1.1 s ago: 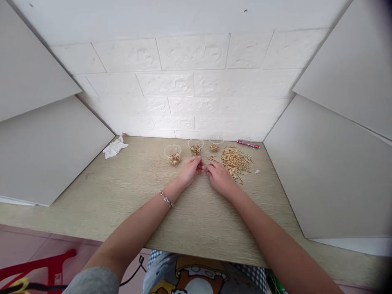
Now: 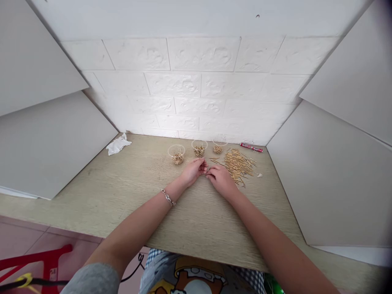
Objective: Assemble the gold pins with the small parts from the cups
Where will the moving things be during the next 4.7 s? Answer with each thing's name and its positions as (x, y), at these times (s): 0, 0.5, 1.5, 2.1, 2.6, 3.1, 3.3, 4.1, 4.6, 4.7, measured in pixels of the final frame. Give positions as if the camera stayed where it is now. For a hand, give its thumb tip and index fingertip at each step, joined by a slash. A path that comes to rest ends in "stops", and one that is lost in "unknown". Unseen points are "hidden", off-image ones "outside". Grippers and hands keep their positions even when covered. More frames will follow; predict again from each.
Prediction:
left hand: (206, 159)/(205, 164) (206, 158)/(206, 164) (210, 161)/(209, 168) (212, 162)/(211, 170) (212, 163)/(210, 171) (211, 162)/(209, 169) stops
right hand: (207, 176)/(205, 176) (209, 174)/(207, 175) (213, 170)/(208, 164) (211, 169)/(210, 165) (210, 171)/(209, 164) (209, 169)/(209, 171) (210, 169)/(209, 171) (214, 166)/(213, 166) stops

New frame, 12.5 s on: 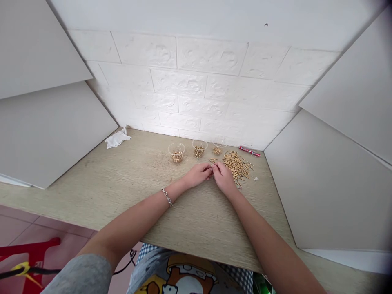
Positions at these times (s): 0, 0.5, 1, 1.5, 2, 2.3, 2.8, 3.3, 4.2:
left hand: (212, 170)/(211, 176) (212, 170)/(211, 172) (212, 165)/(210, 169) (211, 165)/(210, 169) (209, 165)/(210, 166) (210, 166)/(210, 170) (210, 166)/(210, 170) (209, 168)/(213, 163) (207, 170)/(213, 164)

